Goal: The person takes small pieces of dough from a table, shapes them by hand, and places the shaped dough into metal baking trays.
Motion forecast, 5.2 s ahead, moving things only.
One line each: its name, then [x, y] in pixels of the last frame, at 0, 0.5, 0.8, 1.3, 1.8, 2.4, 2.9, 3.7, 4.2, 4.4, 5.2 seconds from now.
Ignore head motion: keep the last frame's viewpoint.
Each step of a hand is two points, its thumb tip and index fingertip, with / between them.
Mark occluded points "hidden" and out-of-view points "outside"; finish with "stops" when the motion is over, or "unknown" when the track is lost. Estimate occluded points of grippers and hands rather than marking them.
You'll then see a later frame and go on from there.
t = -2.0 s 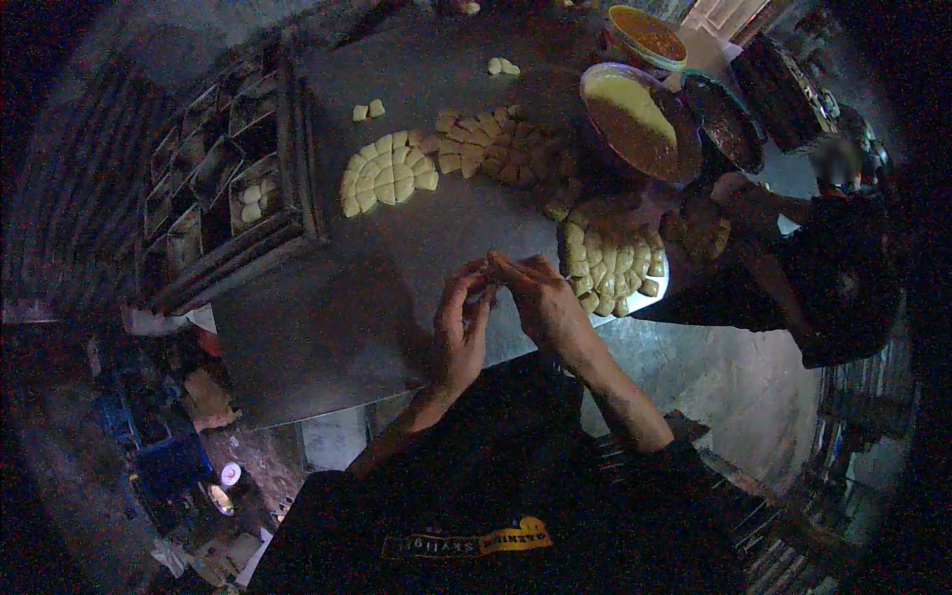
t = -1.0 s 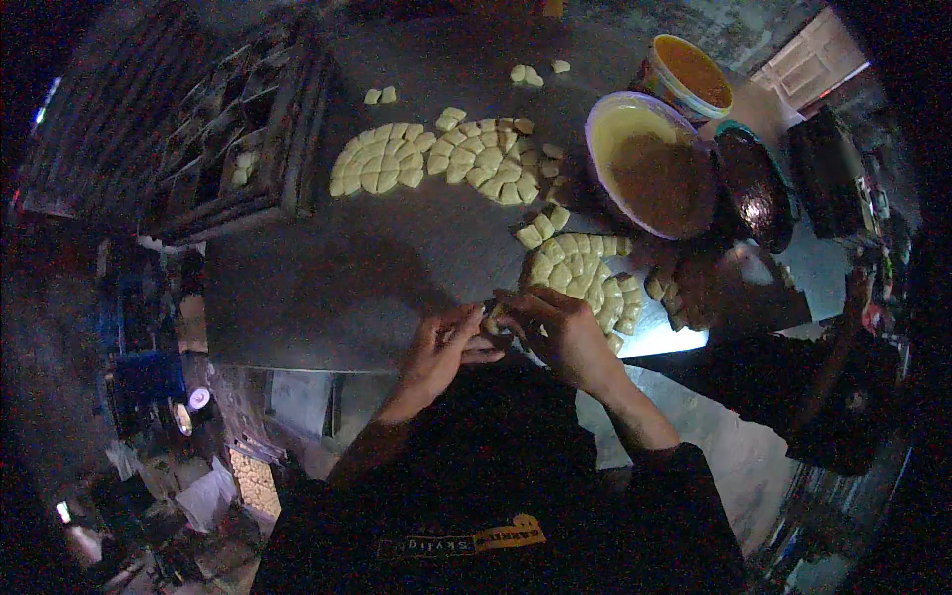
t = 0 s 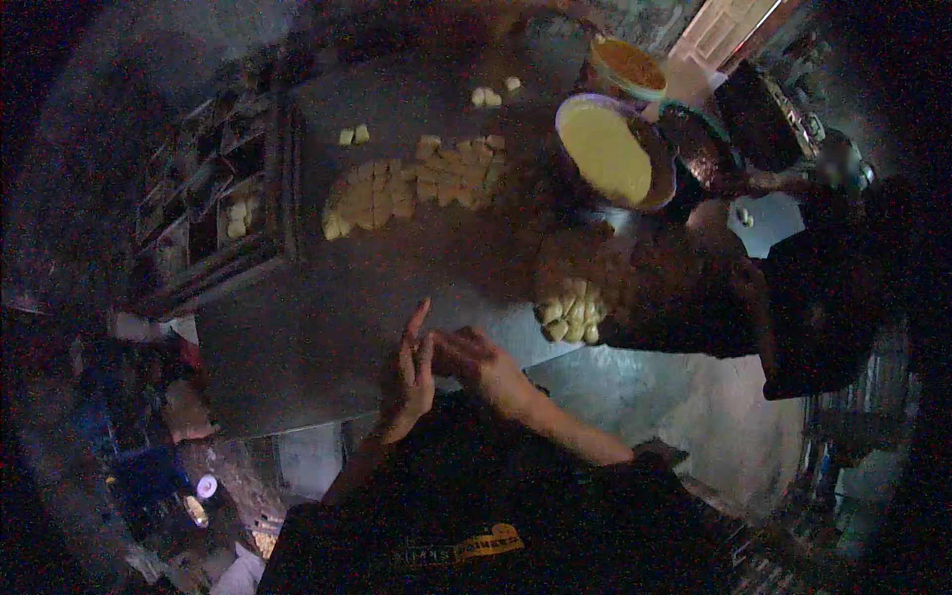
small pale dough piece: [468, 339] [427, 339] [428, 334] [469, 318] stops
small pale dough piece: [530, 237] [536, 230] [540, 227] [509, 326] [635, 225] [707, 160] [669, 194] [509, 325] [422, 372] [437, 387] [557, 334]
left hand: [421, 335]/[419, 308] [439, 375]/[433, 342] [444, 363]/[437, 334] [481, 336]/[480, 322] [617, 375]/[625, 349] [629, 288]/[576, 228] [516, 295]/[495, 268] [452, 327]/[470, 322] [424, 357]/[420, 334] [436, 357]/[445, 342] [524, 330]/[534, 322]
right hand: [453, 369]/[434, 336] [520, 280]/[525, 262] [532, 227]/[533, 217] [506, 344]/[505, 308] [601, 360]/[592, 346] [698, 156]/[695, 154] [681, 158]/[681, 163] [523, 296]/[507, 299] [466, 375]/[434, 343] [484, 401]/[459, 375] [566, 340]/[552, 319]

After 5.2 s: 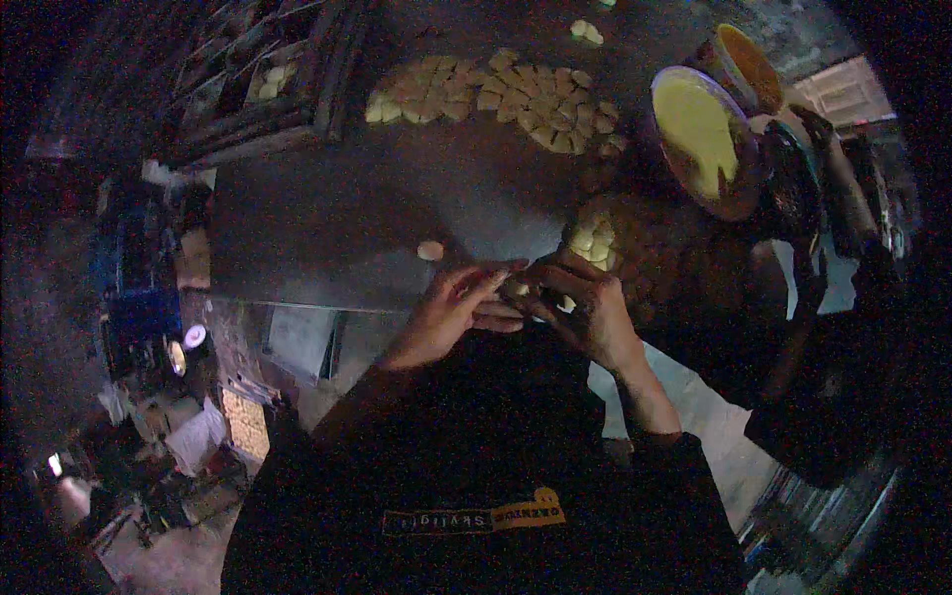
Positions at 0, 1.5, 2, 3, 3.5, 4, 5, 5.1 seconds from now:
small pale dough piece: [516, 290] [477, 246] stops
small pale dough piece: hidden [592, 184] [563, 211] [691, 274] [718, 171] [588, 228] [610, 245] [614, 244]
left hand: [494, 272]/[512, 268] [475, 262]/[488, 215] [525, 226]/[528, 208] [700, 315]/[685, 229] [585, 250]/[566, 202] [554, 222]/[565, 210] [610, 258]/[607, 236] [610, 256]/[606, 236]
right hand: [532, 300]/[526, 273] [578, 190]/[581, 176] [563, 225]/[570, 210] [686, 276]/[667, 265] [710, 165]/[707, 154] [619, 200]/[600, 201] [624, 256]/[621, 242] [627, 254]/[623, 238]

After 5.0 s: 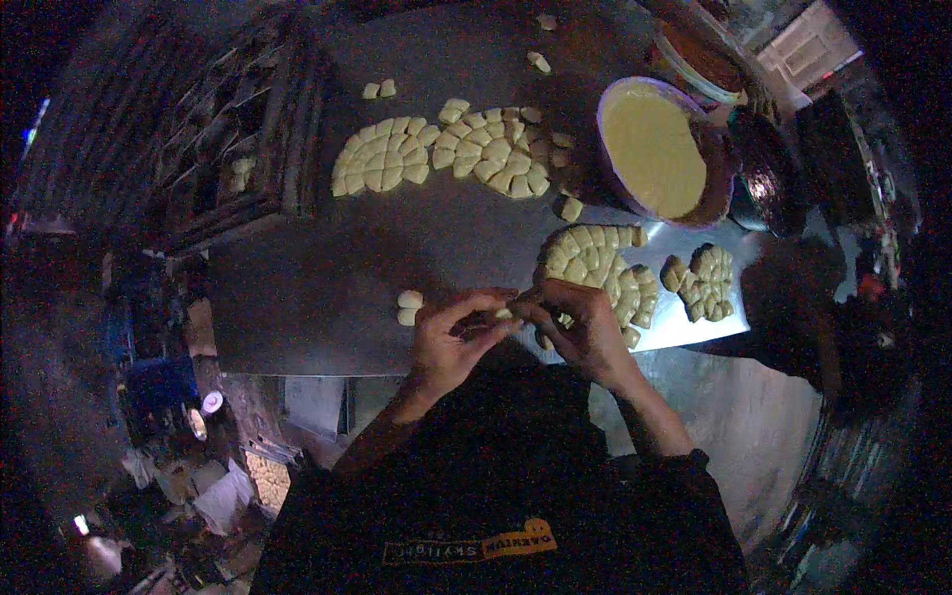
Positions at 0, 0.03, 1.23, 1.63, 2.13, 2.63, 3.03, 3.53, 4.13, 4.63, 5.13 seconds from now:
small pale dough piece: [506, 312] [511, 311] [437, 343] [432, 307] [429, 316] [428, 305] stops
small pale dough piece: [571, 208] [571, 208] [571, 208] [571, 208] [582, 197] [519, 299] [584, 363] [756, 192] [749, 190] [627, 222] [379, 291]
left hand: [510, 325]/[505, 303] [511, 322]/[506, 301] [426, 323]/[429, 303] [421, 328]/[426, 278] [426, 314]/[408, 266] [501, 309]/[500, 290] [593, 415]/[627, 367] [598, 332]/[541, 247] [452, 291]/[452, 256] [474, 307]/[494, 294] [375, 304]/[378, 279]
right hand: [531, 317]/[525, 303] [534, 314]/[526, 299] [444, 362]/[431, 338] [430, 314]/[431, 294] [589, 199]/[593, 180] [530, 315]/[540, 293] [578, 384]/[571, 371] [757, 192]/[761, 204] [763, 192]/[751, 184] [655, 191]/[637, 197] [398, 293]/[378, 266]

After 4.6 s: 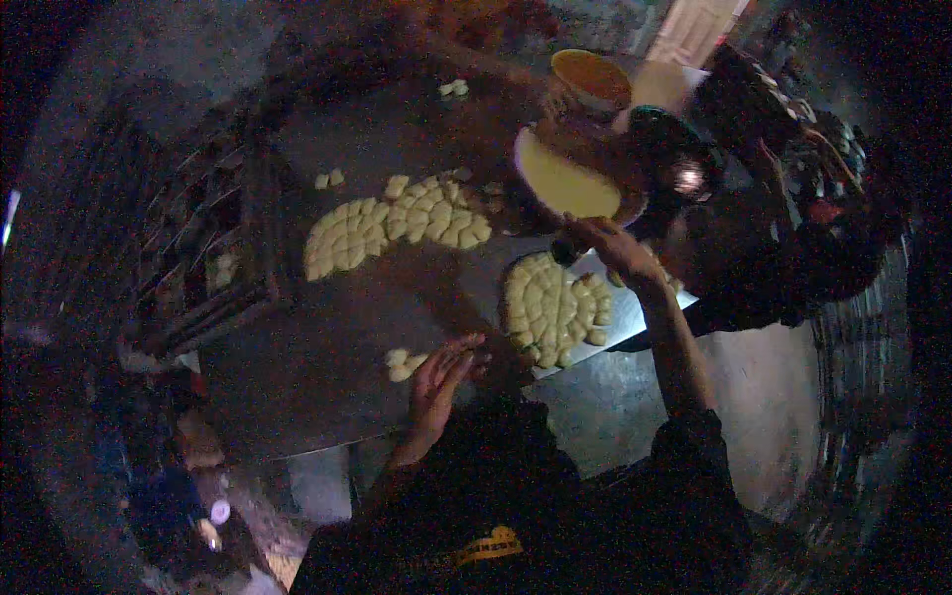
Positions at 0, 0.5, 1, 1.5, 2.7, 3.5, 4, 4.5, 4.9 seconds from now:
small pale dough piece: [396, 357] [396, 357] [396, 357] [396, 357] [396, 357] [216, 276] [204, 227] stops
small pale dough piece: [399, 372] [399, 372] [399, 372] [399, 372] [399, 372] [212, 293] [197, 237] stops
small pale dough piece: [416, 361] [416, 361] [416, 361] [416, 361] [413, 348] [242, 283] [210, 232] stops
small pale dough piece: [567, 248] [371, 368] [386, 404] [434, 376] [423, 357] [241, 297] [203, 243] stops
small pale dough piece: [373, 247] [373, 247] [373, 247] [373, 247] [373, 247] [373, 247] [373, 247] [373, 247] [430, 278]
left hand: [463, 357]/[475, 342] [374, 380]/[370, 357] [379, 409]/[379, 388] [425, 376]/[430, 368] [352, 378]/[352, 362] [278, 418]/[279, 399] [274, 451]/[278, 433] [263, 382]/[255, 371] [387, 359]/[392, 343]
right hand: [582, 216]/[570, 225] [391, 364]/[369, 345] [407, 417]/[400, 398] [456, 380]/[436, 362] [420, 351]/[404, 331] [219, 279]/[231, 251] [256, 166]/[261, 158] [389, 207]/[392, 188] [435, 285]/[436, 260]

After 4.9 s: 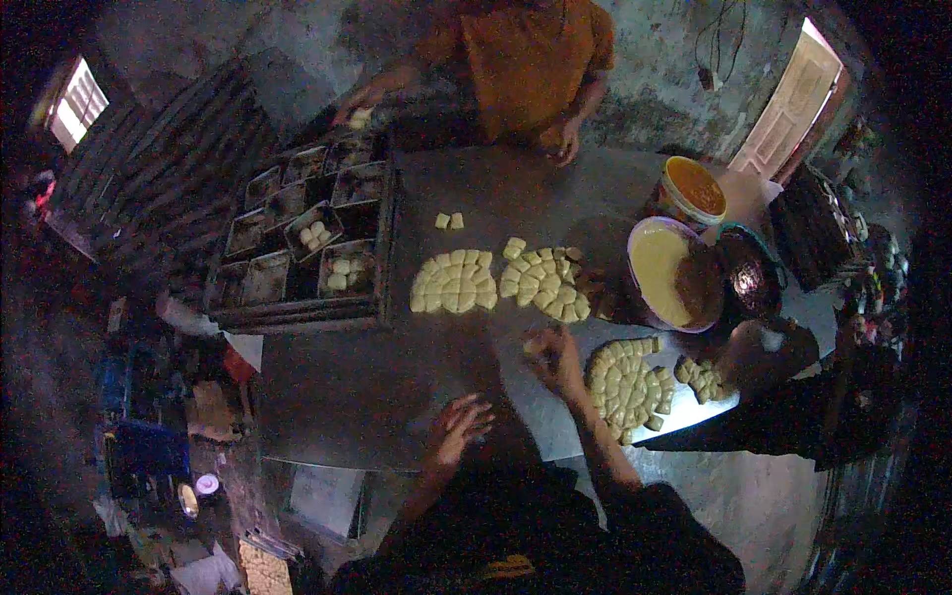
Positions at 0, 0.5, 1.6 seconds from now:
small pale dough piece: [533, 347] [625, 401] [657, 297]
left hand: [469, 410]/[475, 397] [621, 417]/[621, 391] [535, 425]/[492, 385]
right hand: [530, 353]/[536, 331] [612, 418]/[620, 395] [652, 292]/[647, 282]

